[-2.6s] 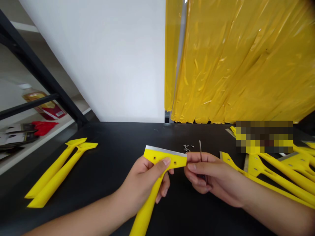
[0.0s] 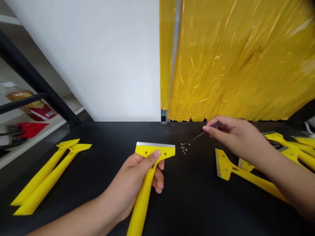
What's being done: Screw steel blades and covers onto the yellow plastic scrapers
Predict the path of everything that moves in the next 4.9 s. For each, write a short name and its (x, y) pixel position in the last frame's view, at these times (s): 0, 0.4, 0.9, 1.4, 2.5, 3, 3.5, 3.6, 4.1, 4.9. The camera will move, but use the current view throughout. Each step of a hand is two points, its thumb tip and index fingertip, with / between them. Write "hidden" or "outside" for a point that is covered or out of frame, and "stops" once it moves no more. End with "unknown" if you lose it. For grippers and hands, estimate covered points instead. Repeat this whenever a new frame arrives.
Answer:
yellow plastic scraper with steel blade: (148, 178) (146, 178) (147, 178) (148, 180) (150, 183) (153, 187) (151, 186) (150, 185) (151, 181) (151, 179)
small screwdriver with red and purple handle: (209, 130) (207, 133) (207, 132) (210, 134) hidden (211, 181) (196, 168) (193, 167) (193, 166) (193, 164)
small silver screw: hidden hidden hidden (194, 151) hidden (173, 166) (169, 164) (167, 161) (168, 159) (168, 159)
left hand: (161, 152)/(162, 170) (160, 152)/(158, 171) (159, 153)/(159, 172) (161, 156)/(162, 175) (165, 157)/(162, 176) (168, 163)/(166, 184) (167, 160)/(164, 180) (166, 159)/(163, 178) (166, 156)/(161, 175) (167, 156)/(161, 176)
right hand: (204, 129)/(207, 132) (199, 133)/(204, 138) (200, 133)/(204, 137) (203, 136)/(207, 141) unknown

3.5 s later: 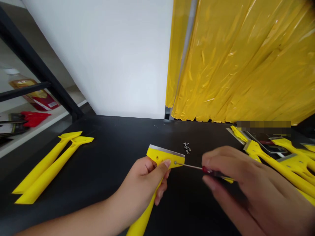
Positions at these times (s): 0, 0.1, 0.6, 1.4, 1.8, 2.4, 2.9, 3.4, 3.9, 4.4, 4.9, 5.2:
yellow plastic scraper with steel blade: (155, 185) (154, 183) (154, 179) (154, 178) (154, 177) (154, 178) (153, 178) (151, 173) (153, 171) (150, 159) (153, 159) (153, 161)
small screwdriver with red and purple handle: (206, 170) (202, 169) (200, 167) (200, 165) (201, 164) (201, 165) (200, 166) (199, 158) (200, 163) (205, 163) (198, 165) (197, 167)
small silver screw: (176, 163) (174, 161) (172, 158) (173, 158) (173, 159) (173, 159) (172, 158) (170, 148) (173, 147) (168, 139) (174, 141) (175, 143)
left hand: (172, 159)/(168, 180) (171, 158)/(166, 177) (170, 155)/(164, 174) (172, 155)/(165, 174) (172, 156)/(165, 175) (172, 156)/(164, 174) (170, 155)/(163, 175) (168, 155)/(160, 169) (165, 155)/(161, 175) (159, 137)/(162, 139) (161, 139)/(163, 146) (160, 140)/(165, 148)
right hand: (213, 177)/(204, 173) (210, 175)/(202, 169) (203, 172)/(206, 172) (203, 169)/(205, 170) (203, 169)/(205, 170) (202, 170)/(204, 170) (202, 171)/(204, 172) (206, 164)/(199, 162) (204, 166)/(198, 168) (205, 157)/(198, 155) (195, 160)/(191, 156) (198, 161)/(196, 164)

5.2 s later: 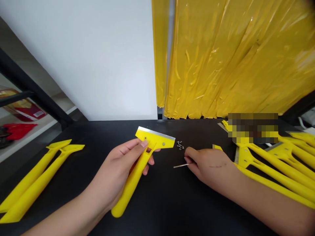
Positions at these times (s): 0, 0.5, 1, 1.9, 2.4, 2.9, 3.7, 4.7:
yellow plastic scraper with steel blade: (142, 164) (168, 197) (165, 192) (150, 168) (148, 166) stops
small screwdriver with red and purple handle: (190, 164) (201, 165) (200, 164) (204, 131) (205, 139) (202, 132) (204, 130) (203, 142)
small silver screw: (163, 144) (195, 196) (190, 190) (171, 154) (169, 152) (169, 151) (169, 151) (167, 147)
small silver screw: hidden hidden hidden hidden hidden hidden (184, 141) (185, 157)
left hand: (148, 141)/(154, 149) (177, 176)/(179, 193) (177, 174)/(177, 174) (158, 148)/(155, 157) (156, 147)/(156, 152) (156, 147)/(155, 152) (155, 147)/(153, 153) (153, 145)/(151, 153)
right hand: (190, 159)/(189, 162) (179, 167)/(185, 173) (185, 168)/(175, 169) (203, 135)/(203, 132) (199, 142)/(200, 144) (199, 134)/(199, 133) (200, 130)/(201, 132) (200, 142)/(200, 146)

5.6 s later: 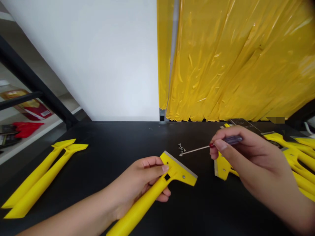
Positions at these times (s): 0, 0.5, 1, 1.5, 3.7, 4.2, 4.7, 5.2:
yellow plastic scraper with steel blade: (159, 186) (161, 195) (162, 197) (161, 197) (160, 204) (160, 203) (161, 203) (160, 199)
small screwdriver with red and purple handle: (213, 145) (203, 159) (201, 162) (200, 164) hidden hidden (204, 186) (200, 182)
small silver screw: (184, 176) (188, 188) (189, 191) (188, 191) (187, 199) (187, 198) (185, 196) (185, 189)
small silver screw: (181, 155) (171, 170) (172, 171) (170, 171) hidden hidden (170, 179) (170, 174)
left hand: (171, 166)/(171, 168) (174, 173)/(174, 176) (175, 176)/(176, 178) (174, 175)/(174, 177) (173, 180)/(177, 182) (173, 180)/(176, 182) (179, 182)/(176, 186) (177, 176)/(175, 181)
right hand: (216, 144)/(214, 143) (206, 160)/(204, 156) (203, 164)/(201, 159) (202, 168)/(200, 161) unknown

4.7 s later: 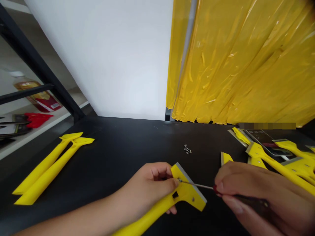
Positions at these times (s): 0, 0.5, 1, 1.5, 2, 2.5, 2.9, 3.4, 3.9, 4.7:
yellow plastic scraper with steel blade: (167, 203) (167, 199) (166, 198) (166, 198) (165, 196) (165, 198) (166, 198) (167, 197) (167, 193) (163, 190)
small screwdriver with red and purple handle: (218, 190) (212, 186) (213, 181) (215, 182) (213, 182) (217, 179) (215, 178) (215, 181) (213, 183) (206, 177)
small silver screw: (193, 199) (192, 191) (194, 191) (193, 191) (193, 191) (193, 191) (193, 192) (191, 181) (188, 177) (183, 171)
small silver screw: (180, 180) (179, 175) (176, 171) (177, 171) (176, 172) (177, 172) (176, 174) (177, 169) (176, 168) (172, 163)
left hand: (186, 183)/(182, 187) (185, 178)/(181, 182) (179, 175)/(179, 179) (180, 175)/(180, 178) (180, 175)/(180, 177) (179, 176)/(179, 178) (181, 175)/(181, 180) (184, 173)/(180, 177) (180, 170)/(179, 175) (178, 167)/(173, 172)
right hand: (223, 200)/(219, 195) (223, 200)/(216, 198) (223, 195)/(213, 186) (225, 197)/(215, 187) (223, 194)/(213, 185) (227, 188)/(217, 177) (223, 188)/(215, 179) (225, 190)/(218, 190) (224, 190)/(219, 193) (211, 181)/(210, 182)

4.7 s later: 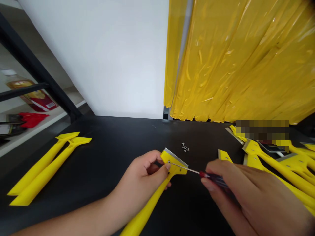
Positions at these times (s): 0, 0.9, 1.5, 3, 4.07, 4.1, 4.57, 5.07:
yellow plastic scraper with steel blade: (160, 187) (156, 185) (156, 184) (154, 181) (149, 178) (149, 178) (156, 170) (182, 164)
small screwdriver with red and purple handle: (203, 174) (198, 172) (198, 170) (195, 166) (196, 167) (195, 167) (200, 157) (195, 176)
small silver screw: (180, 169) (177, 164) (176, 163) (173, 159) hidden hidden (170, 144) (175, 141)
small silver screw: (169, 161) (166, 157) (167, 158) (164, 153) (163, 150) (163, 150) (153, 143) (164, 157)
left hand: (175, 164)/(171, 170) (171, 161)/(168, 166) (170, 160)/(167, 165) (169, 157)/(165, 160) (162, 156)/(163, 160) (162, 156)/(162, 161) (161, 145)/(157, 148) (167, 154)/(166, 161)
right hand: (208, 178)/(207, 179) (205, 178)/(205, 181) (205, 175)/(202, 174) (201, 174)/(196, 170) (197, 164)/(202, 186) (197, 163)/(201, 186) (203, 164)/(194, 162) (193, 180)/(200, 185)

